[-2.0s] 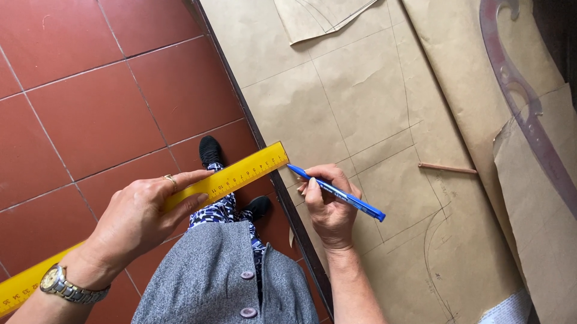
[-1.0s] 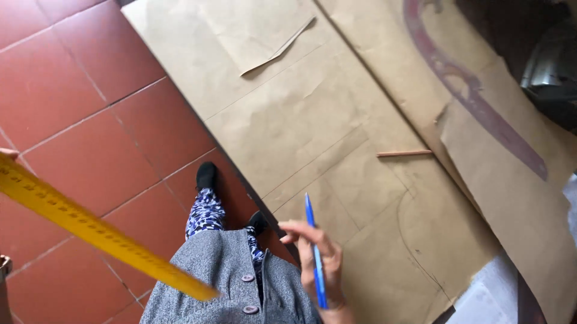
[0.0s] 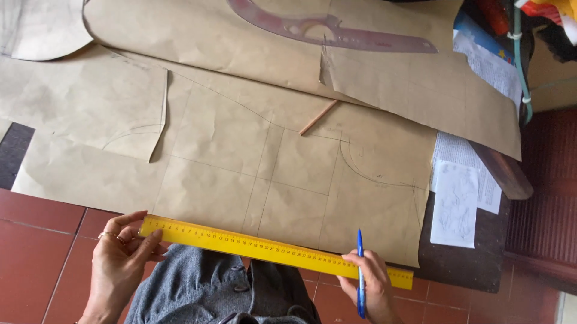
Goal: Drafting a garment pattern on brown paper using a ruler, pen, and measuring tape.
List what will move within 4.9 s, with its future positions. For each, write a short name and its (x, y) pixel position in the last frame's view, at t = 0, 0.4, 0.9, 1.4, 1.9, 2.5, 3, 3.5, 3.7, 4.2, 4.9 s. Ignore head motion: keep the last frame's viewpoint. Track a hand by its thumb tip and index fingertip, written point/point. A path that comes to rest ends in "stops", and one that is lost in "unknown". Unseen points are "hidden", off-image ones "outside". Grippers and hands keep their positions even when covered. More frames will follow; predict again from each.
long yellow ruler: (275, 252) (271, 247) (256, 240) stops
blue ballpoint pen: (361, 274) (352, 264) (336, 262) (336, 262) (336, 262) (334, 261) (317, 257) (317, 254) (304, 237) (295, 228) (288, 240)
left hand: (159, 234)/(146, 216) (199, 252)/(205, 228) (198, 237)/(205, 228) (198, 236)/(206, 226) (197, 236)/(206, 226) (198, 236)/(206, 228) (198, 236)/(206, 231) (200, 236)/(207, 231) (201, 235)/(208, 231) (200, 234)/(207, 230) (198, 233)/(206, 222)
right hand: (339, 275)/(346, 258) (333, 265)/(337, 251) (313, 259)/(322, 246) (313, 259)/(323, 247) (313, 259)/(323, 248) (311, 258)/(319, 243) (294, 257)/(300, 242) (303, 243)/(298, 228) (287, 232)/(278, 225) (276, 225)/(272, 228) (268, 234)/(262, 220)

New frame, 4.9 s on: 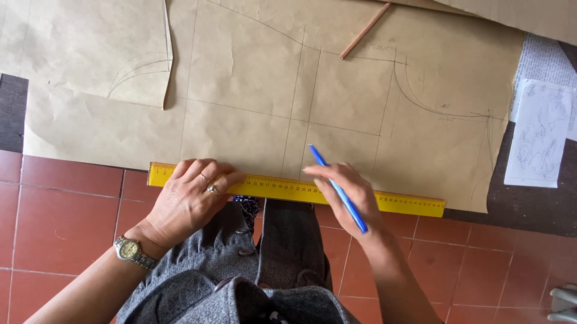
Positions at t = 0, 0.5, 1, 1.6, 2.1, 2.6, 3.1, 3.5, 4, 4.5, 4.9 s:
long yellow ruler: (297, 191) (333, 215) (319, 209) (150, 139) (149, 149) (155, 150) (157, 150) (156, 149) (156, 147) (151, 149) (151, 149)
blue ballpoint pen: (338, 189) (373, 224) (385, 225) (380, 218) (349, 219) (348, 215) (346, 213) (345, 214) (331, 214) (308, 210) (307, 209)
left hand: (231, 188)/(238, 176) (267, 218)/(266, 195) (317, 218)/(324, 201) (166, 136)/(146, 150) (183, 156)/(167, 148) (185, 157)/(157, 153) stops
right hand: (314, 184)/(304, 168) (348, 222)/(351, 204) (354, 226)/(367, 203) (371, 200)/(361, 181) (336, 203)/(336, 193) (335, 198)/(335, 189) (334, 195)/(333, 188) (332, 197)/(331, 190) (315, 196)/(313, 190) (290, 194)/(287, 189) (289, 194)/(287, 188)

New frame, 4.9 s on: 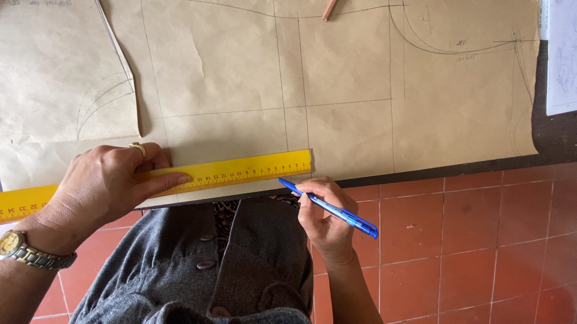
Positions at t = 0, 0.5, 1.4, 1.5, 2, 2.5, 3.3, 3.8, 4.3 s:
long yellow ruler: (142, 184) (141, 184) (141, 184) (140, 184) (137, 183) (126, 185) (125, 185) (108, 187) hidden
blue ballpoint pen: (328, 207) (328, 206) (327, 205) (329, 206) (343, 204) (327, 202) (327, 198) (339, 203) (286, 230)
left hand: (183, 178)/(149, 184) (183, 178)/(151, 184) (182, 174)/(150, 181) (181, 174)/(150, 181) (180, 174)/(152, 178) (181, 174)/(155, 179) (182, 173)/(154, 177) (163, 167)/(138, 174) unknown
right hand: (303, 195)/(299, 188) (303, 194)/(299, 188) (302, 193)/(298, 187) (303, 194)/(299, 188) (319, 196)/(310, 192) (303, 193)/(297, 187) (304, 190)/(299, 184) (316, 197)/(307, 195) (263, 225)/(254, 205)

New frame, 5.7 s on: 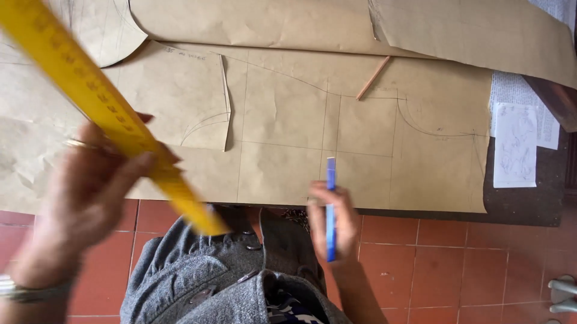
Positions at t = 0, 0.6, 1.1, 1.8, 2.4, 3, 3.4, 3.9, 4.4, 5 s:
long yellow ruler: (104, 108) (170, 181) (169, 180) (344, 220) (366, 213) (362, 212) (360, 211) (358, 211) (348, 213) (315, 212)
blue ballpoint pen: (331, 209) (393, 221) (353, 210) (429, 223) (444, 216) (441, 214) (440, 214) (439, 214) (431, 212) (409, 211)
left hand: (148, 159)/(143, 127) (146, 184)/(147, 185) (187, 185)/(173, 178) (236, 220)/(236, 215) (261, 208)/(266, 215) (260, 210)/(261, 213) (260, 210)/(260, 213) (258, 212)/(259, 215) (243, 217)/(247, 222) (201, 220)/(206, 224)
right hand: (314, 205)/(313, 193) (388, 208)/(380, 198) (323, 214)/(330, 192) (408, 230)/(409, 214) (419, 226)/(425, 209) (418, 224)/(423, 206) (417, 224)/(422, 206) (415, 220)/(421, 205) (408, 219)/(413, 204) (386, 218)/(391, 203)

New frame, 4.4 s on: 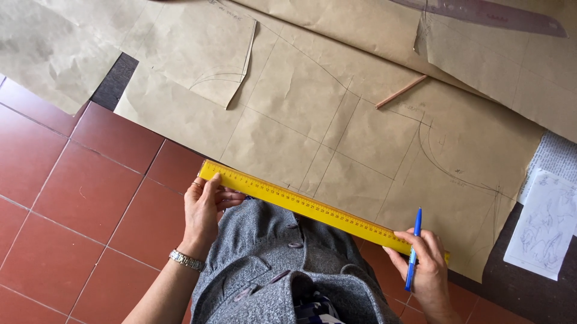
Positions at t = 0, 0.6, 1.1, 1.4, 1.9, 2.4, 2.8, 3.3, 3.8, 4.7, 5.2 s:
long yellow ruler: (323, 213) (289, 199) (270, 181) (151, 29) (145, 84) (152, 54) (248, 13) (158, 119) (142, 107) (145, 109) (146, 112)
blue ballpoint pen: (414, 249) (388, 238) (338, 212) (267, 164) (249, 175) (233, 169) (304, 203) (340, 242) (298, 202) stops
left hand: (218, 175)/(221, 182) (179, 161)/(182, 168) (185, 157)/(190, 156) (249, 165)/(248, 147) (139, 83)/(143, 85) (201, 138)/(203, 127) (122, 56)/(142, 33) (164, 118)/(167, 115) (159, 110)/(161, 107) (102, 103)/(110, 93) (106, 103)/(112, 94)
right hand: (387, 248)/(397, 233) (362, 237)/(372, 222) (311, 213)/(321, 191) (238, 167)/(256, 137) (240, 183)/(237, 143) (215, 166)/(225, 136) (296, 189)/(299, 173) (334, 225)/(342, 213) (289, 191)/(298, 175) stops

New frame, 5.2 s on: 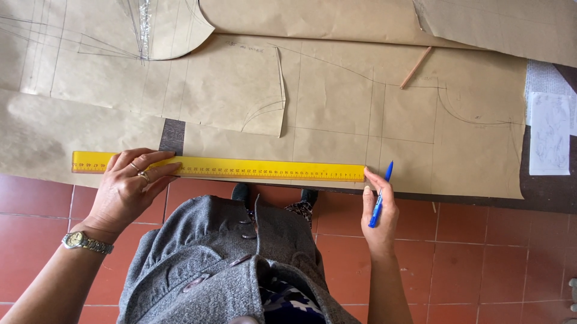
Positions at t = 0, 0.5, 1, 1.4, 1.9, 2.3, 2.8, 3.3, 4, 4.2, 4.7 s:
long yellow ruler: (219, 168) (218, 168) (217, 168) (217, 167) (216, 168) (215, 167) (212, 166) (214, 167) (216, 168) (213, 168) (265, 169)
blue ballpoint pen: (381, 194) (382, 194) (382, 194) (382, 194) (382, 194) (382, 194) (381, 193) (381, 193) (383, 195) (385, 194) (398, 192)
left hand: (172, 174)/(177, 164) (173, 173)/(178, 165) (173, 173)/(177, 165) (173, 173)/(177, 164) (173, 173)/(178, 164) (173, 173)/(177, 165) (171, 173)/(176, 165) (190, 158)/(179, 139) (226, 186)/(229, 153) (215, 187)/(217, 155) (202, 178)/(205, 156)
right hand: (367, 188)/(369, 174) (368, 188)/(369, 174) (369, 189)/(369, 174) (369, 188)/(368, 175) (369, 189)/(368, 175) (370, 188)/(368, 175) (370, 188)/(368, 173) (369, 188)/(368, 174) (370, 188)/(369, 173) (371, 186)/(371, 171) (385, 185)/(387, 171)

